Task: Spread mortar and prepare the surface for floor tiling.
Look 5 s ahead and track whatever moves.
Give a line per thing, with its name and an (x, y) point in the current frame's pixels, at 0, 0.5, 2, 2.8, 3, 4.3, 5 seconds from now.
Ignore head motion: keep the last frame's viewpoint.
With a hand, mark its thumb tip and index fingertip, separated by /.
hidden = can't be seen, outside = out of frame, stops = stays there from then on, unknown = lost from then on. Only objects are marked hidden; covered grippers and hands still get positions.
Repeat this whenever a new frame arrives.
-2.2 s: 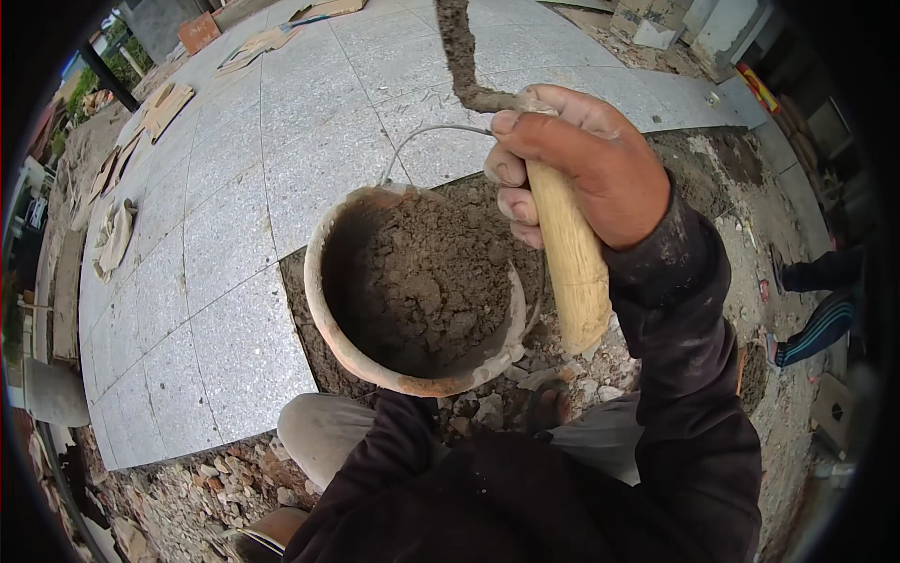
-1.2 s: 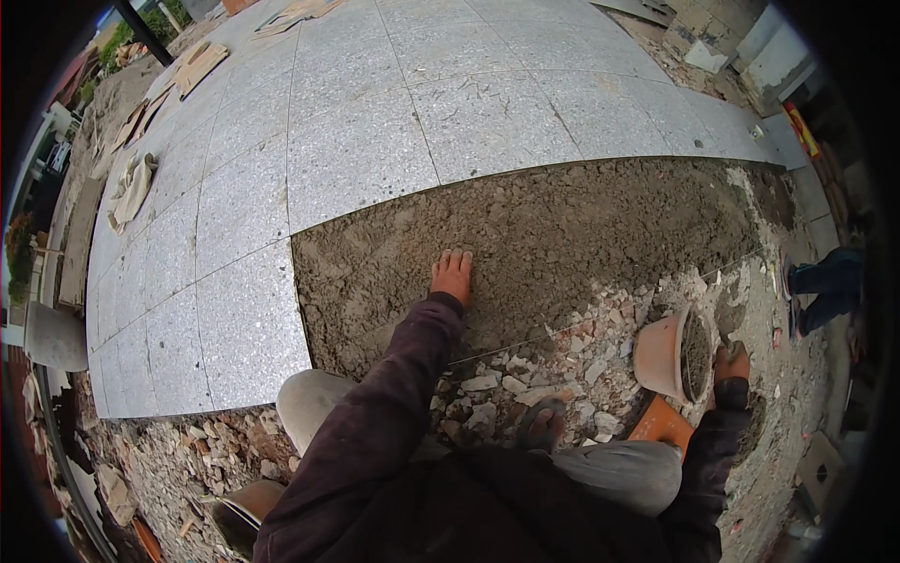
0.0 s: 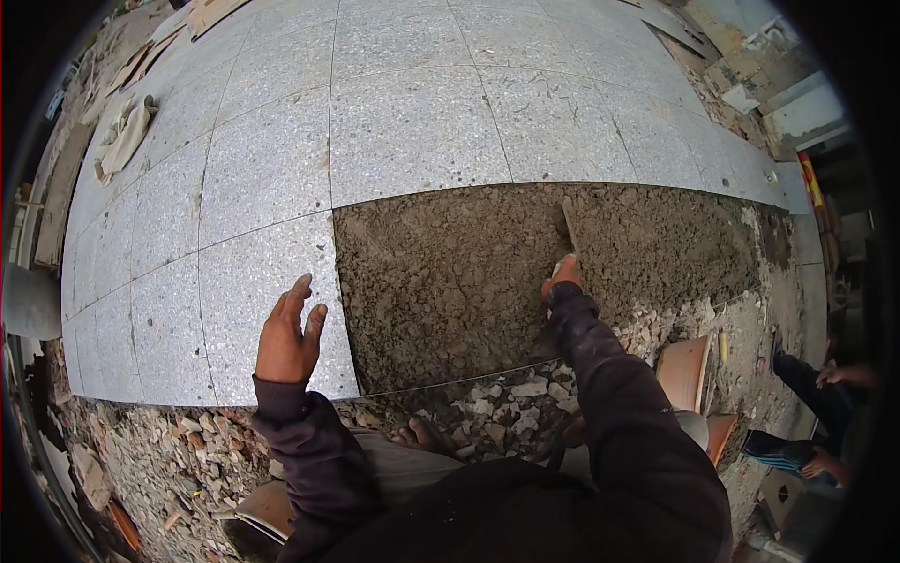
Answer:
wooden-handled trowel: (571, 239) (463, 296) (424, 354) (402, 352) (400, 365) (432, 366) (408, 362)
left hand: (324, 307)/(310, 276) (318, 295)/(303, 264) (384, 312)/(382, 265) (353, 317)/(346, 272) (335, 316)/(326, 273) (354, 287)/(353, 252) (351, 299)/(351, 269)
right hand: (561, 262)/(561, 271) (492, 328)/(496, 307) (444, 380)/(441, 362) (431, 389)/(428, 367) (438, 379)/(419, 365) (474, 374)/(462, 365) (427, 390)/(423, 377)

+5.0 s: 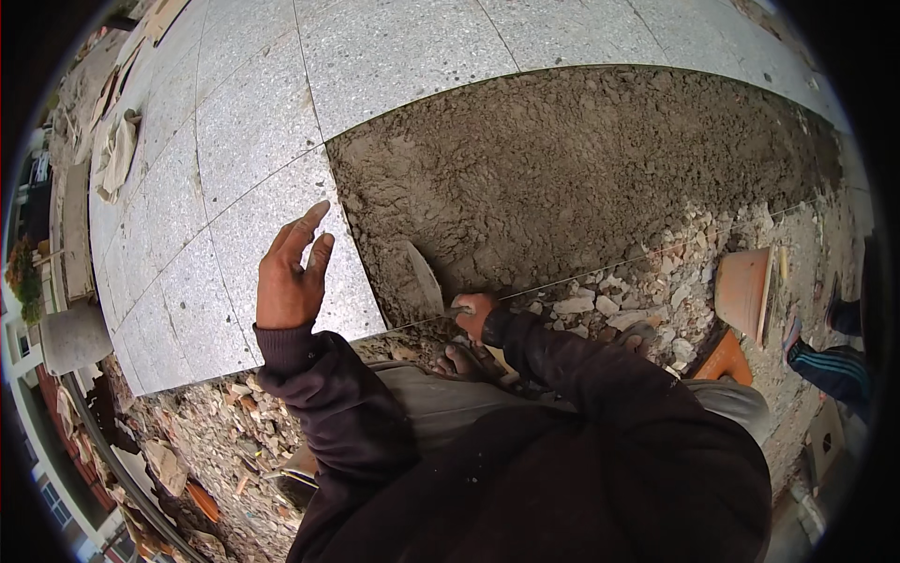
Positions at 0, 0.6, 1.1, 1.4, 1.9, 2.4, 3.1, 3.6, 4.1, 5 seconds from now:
wooden-handled trowel: (433, 290) (449, 290) (616, 201) (505, 270) (529, 268) (419, 200) (635, 148) (525, 227) (527, 238) (508, 173)
left hand: (329, 239)/(324, 206) (368, 212)/(361, 168) (375, 225)/(373, 183) (361, 231)/(359, 185) (383, 216)/(385, 175) (339, 211)/(327, 171) (366, 218)/(364, 173) (373, 219)/(379, 163) (378, 224)/(390, 179) (320, 253)/(317, 208)
right hand: (456, 319)/(453, 303) (482, 314)/(474, 296) (622, 240)/(627, 219) (522, 320)/(519, 300) (565, 295)/(564, 267) (442, 232)/(449, 217) (648, 183)/(650, 167) (555, 271)/(549, 253) (566, 274)/(553, 254) (512, 207)/(521, 190)

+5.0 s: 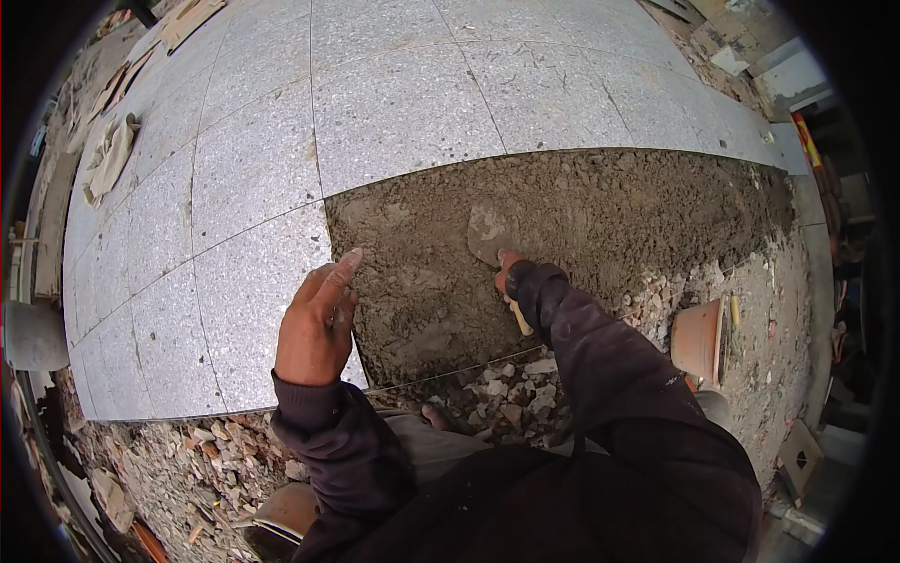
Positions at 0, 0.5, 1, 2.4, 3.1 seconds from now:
wooden-handled trowel: (492, 245) (535, 200) (444, 240) (578, 258) (485, 168)
left hand: (348, 297)/(355, 254) (341, 309)/(344, 268) (470, 367)/(498, 322) (415, 474)/(400, 434) (452, 535)/(436, 498)
right hand: (495, 276)/(503, 261) (564, 220)/(561, 212) (443, 264)/(448, 252) (594, 277)/(590, 262) (508, 203)/(507, 187)

